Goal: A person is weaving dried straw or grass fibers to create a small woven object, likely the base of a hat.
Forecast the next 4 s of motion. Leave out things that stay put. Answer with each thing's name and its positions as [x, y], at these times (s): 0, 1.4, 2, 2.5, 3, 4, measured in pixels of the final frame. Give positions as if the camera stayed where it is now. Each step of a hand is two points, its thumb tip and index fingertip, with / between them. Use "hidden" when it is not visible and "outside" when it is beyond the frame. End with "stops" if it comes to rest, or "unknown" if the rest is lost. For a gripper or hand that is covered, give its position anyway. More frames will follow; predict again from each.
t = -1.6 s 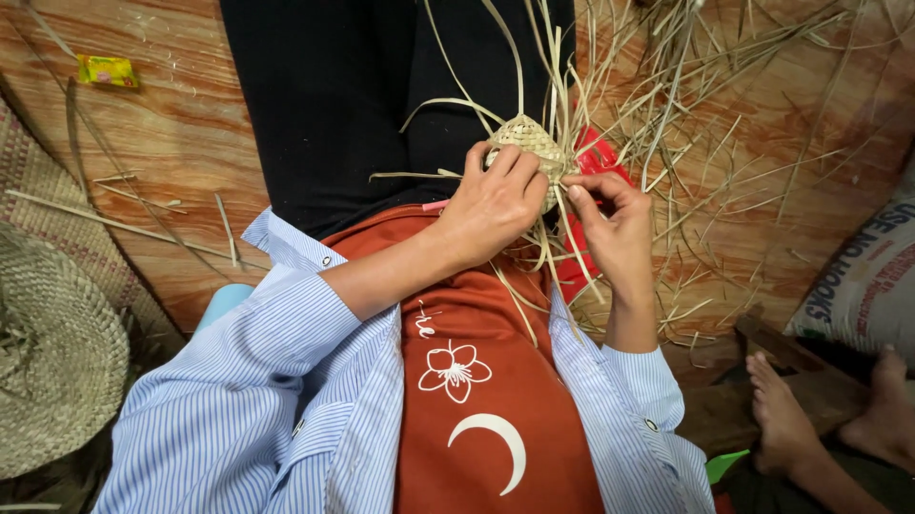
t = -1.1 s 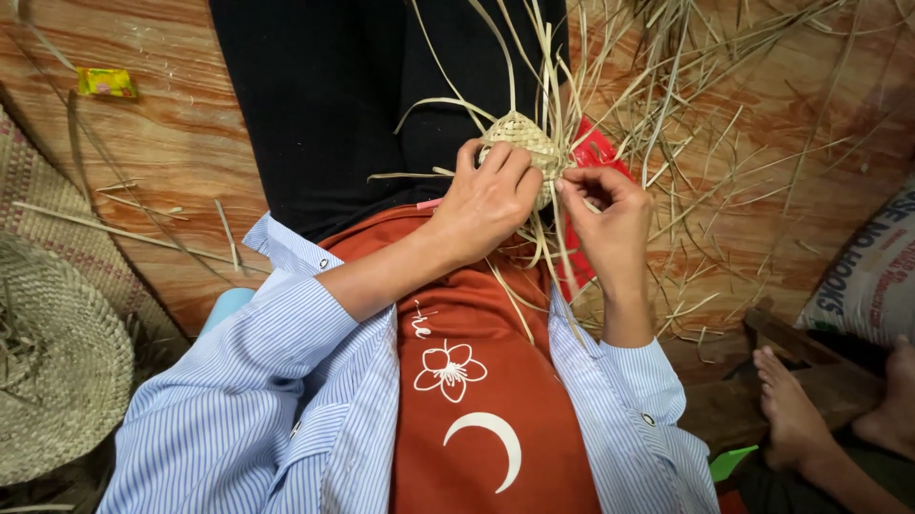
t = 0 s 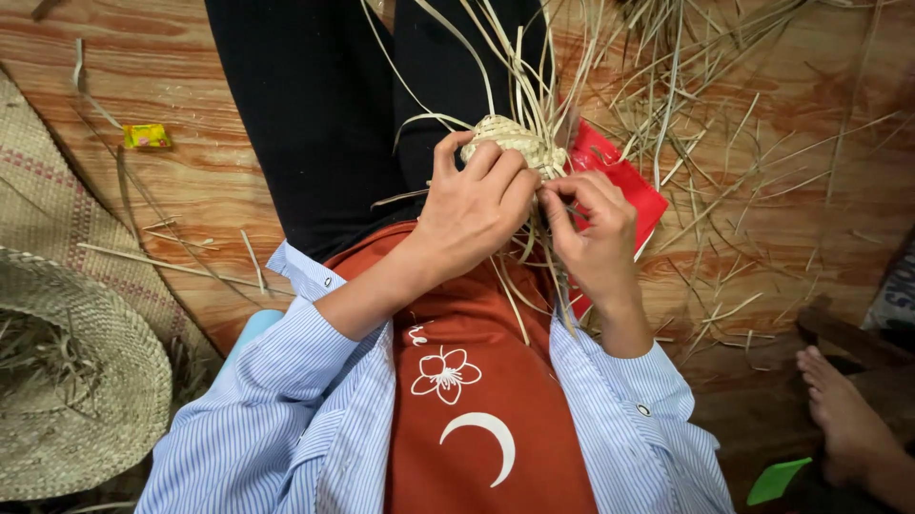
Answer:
small woven straw piece with loose strands: [515, 148] [513, 152] [534, 140] [536, 135] [518, 159] [512, 160]
thin pink stick tool: hidden [419, 222] [485, 201] hidden hidden hidden
left hand: [530, 175]/[530, 178] [542, 187]/[549, 189] [515, 263]/[513, 262] [537, 148]/[536, 152] [491, 175]/[501, 174] [498, 182]/[501, 182]
right hand: [544, 187]/[544, 190] [565, 183]/[557, 190] [770, 61]/[753, 50] [636, 96]/[622, 102] [567, 160]/[573, 170] [560, 174]/[565, 181]

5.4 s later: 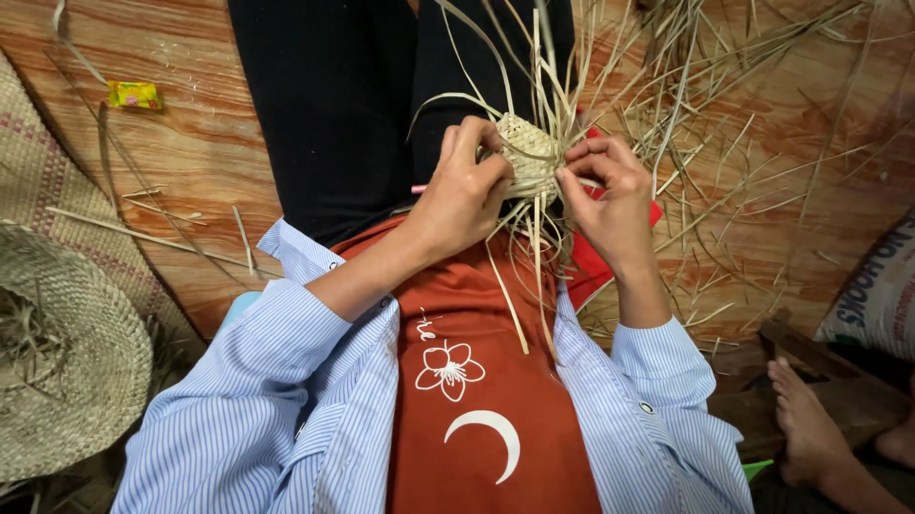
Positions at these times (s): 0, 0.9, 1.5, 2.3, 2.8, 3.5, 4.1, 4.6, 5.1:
thin pink stick tool: [420, 188] [419, 222] [419, 226] [418, 234] [425, 221] [434, 203] [428, 208] [420, 201] [419, 210]
left hand: [507, 177]/[505, 180] [505, 189]/[516, 179] [503, 197]/[512, 182] [505, 193]/[518, 178] [508, 185]/[526, 183] [528, 187]/[539, 186] [521, 189]/[533, 185] [525, 189]/[526, 193] [524, 191]/[528, 193]
right hand: [559, 171]/[565, 177] [553, 170]/[602, 138] [548, 174]/[592, 143] [554, 174]/[598, 159] [565, 174]/[603, 165] [563, 170]/[599, 162] [563, 171]/[588, 163] [564, 174]/[586, 165] [557, 176]/[604, 166]

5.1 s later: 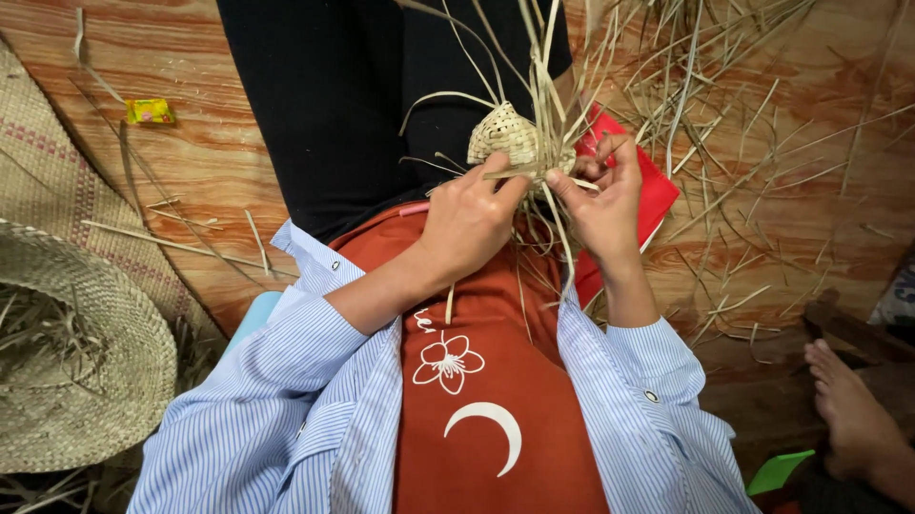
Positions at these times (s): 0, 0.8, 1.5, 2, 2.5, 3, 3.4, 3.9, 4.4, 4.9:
small woven straw piece with loose strands: [515, 144] [525, 156] [526, 163] [526, 162] [524, 165] [525, 164] [525, 167] [528, 170] [525, 180] [519, 196]
thin pink stick tool: [415, 208] [405, 156] [412, 160] [412, 165] hidden hidden hidden hidden hidden hidden
left hand: [519, 183]/[523, 185] [524, 193]/[540, 141] [523, 202]/[539, 155] [526, 199]/[544, 149] [535, 184]/[515, 139] [530, 183]/[519, 146] [528, 187]/[521, 145] [529, 181]/[521, 144] [534, 184]/[529, 149] [522, 182]/[491, 190]
right hand: [557, 167]/[604, 154] [566, 171]/[565, 159] [561, 175]/[569, 168] [557, 167]/[578, 169] [561, 180]/[564, 173] [558, 180]/[561, 178] [559, 179]/[560, 178] [559, 174]/[561, 169] [554, 172]/[556, 171] [553, 183]/[558, 180]

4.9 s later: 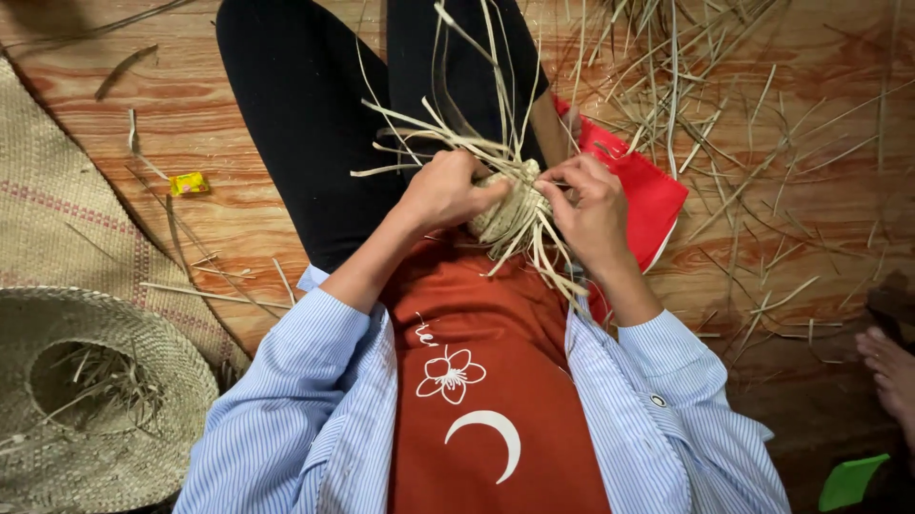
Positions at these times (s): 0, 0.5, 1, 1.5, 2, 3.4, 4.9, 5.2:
small woven straw piece with loose strands: [508, 203] [509, 201] [520, 171] [514, 179] [500, 197] [499, 200] [505, 194] [515, 173]
left hand: [505, 189]/[480, 201] [507, 186]/[499, 179] [510, 161]/[508, 162] [507, 212]/[493, 190] [492, 172]/[487, 174] [495, 158]/[498, 160] [501, 174]/[499, 165] [515, 159]/[509, 152]
right hand: [540, 187]/[544, 183] [534, 183]/[536, 182] [537, 185]/[557, 145] [526, 189]/[529, 169] [513, 191]/[512, 182] [519, 177]/[519, 180] [519, 178]/[518, 176] [526, 154]/[528, 149]

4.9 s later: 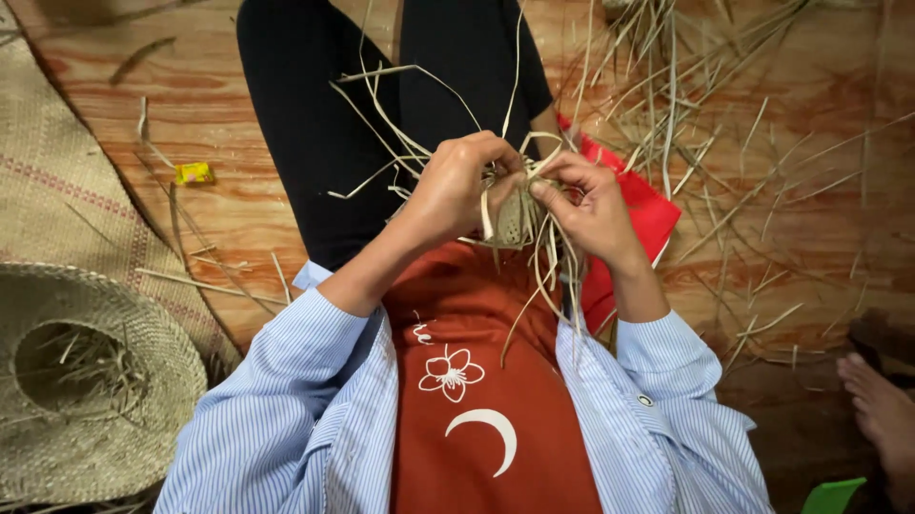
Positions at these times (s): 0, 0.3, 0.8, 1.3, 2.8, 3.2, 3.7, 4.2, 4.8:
small woven straw piece with loose strands: [516, 204] [527, 184] [542, 95] [530, 31] [505, 82] outside outside outside outside
left hand: [513, 185]/[512, 176] [528, 170]/[523, 164] [523, 109]/[530, 105] [536, 115]/[532, 117] [505, 78]/[496, 53] outside outside [442, 3]/[434, 4] outside
right hand: [529, 190]/[529, 188] [538, 167]/[539, 162] [553, 87]/[557, 84] [576, 20]/[575, 22] [527, 42]/[529, 22] [502, 36]/outside [473, 58]/[468, 59] outside [508, 17]/[514, 13]

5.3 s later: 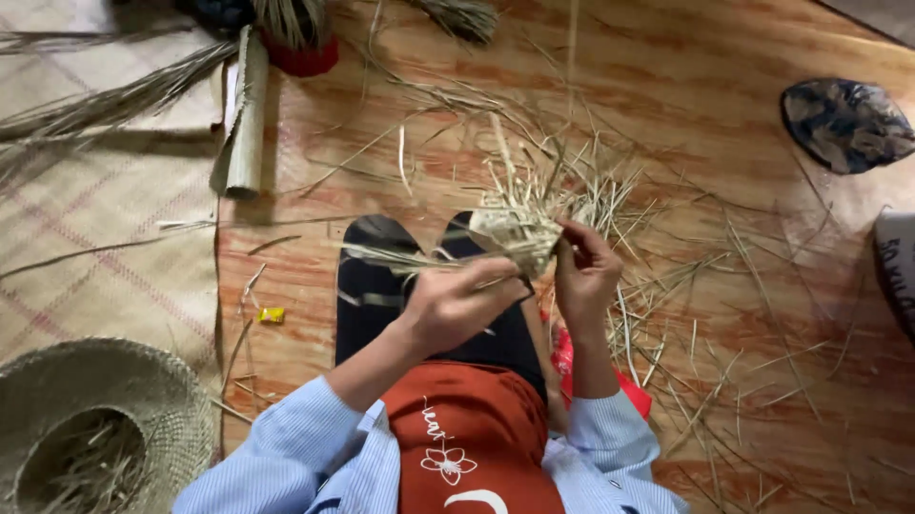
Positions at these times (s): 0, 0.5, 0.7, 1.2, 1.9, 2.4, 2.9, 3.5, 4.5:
small woven straw piece with loose strands: [518, 238] [511, 235] [507, 216] [508, 221] [500, 242] [499, 316] [507, 346] [506, 362] [524, 370]
thin pink stick tool: hidden hidden hidden hidden [426, 287] [426, 323] [425, 349] hidden hidden
left hand: [509, 290]/[519, 289] [500, 269]/[481, 218] [491, 238]/[478, 197] [488, 238]/[489, 221] [479, 221]/[481, 237] [492, 312]/[495, 300] [510, 352]/[494, 327] [507, 329]/[507, 340] [531, 400]/[553, 403]
right hand: [557, 238]/[558, 222] [559, 220]/[559, 193] [500, 254]/[537, 197] [480, 257]/[530, 194] [484, 260]/[509, 207] [531, 308]/[535, 284] [520, 330]/[520, 333] [523, 342]/[522, 344] [547, 357]/[546, 356]

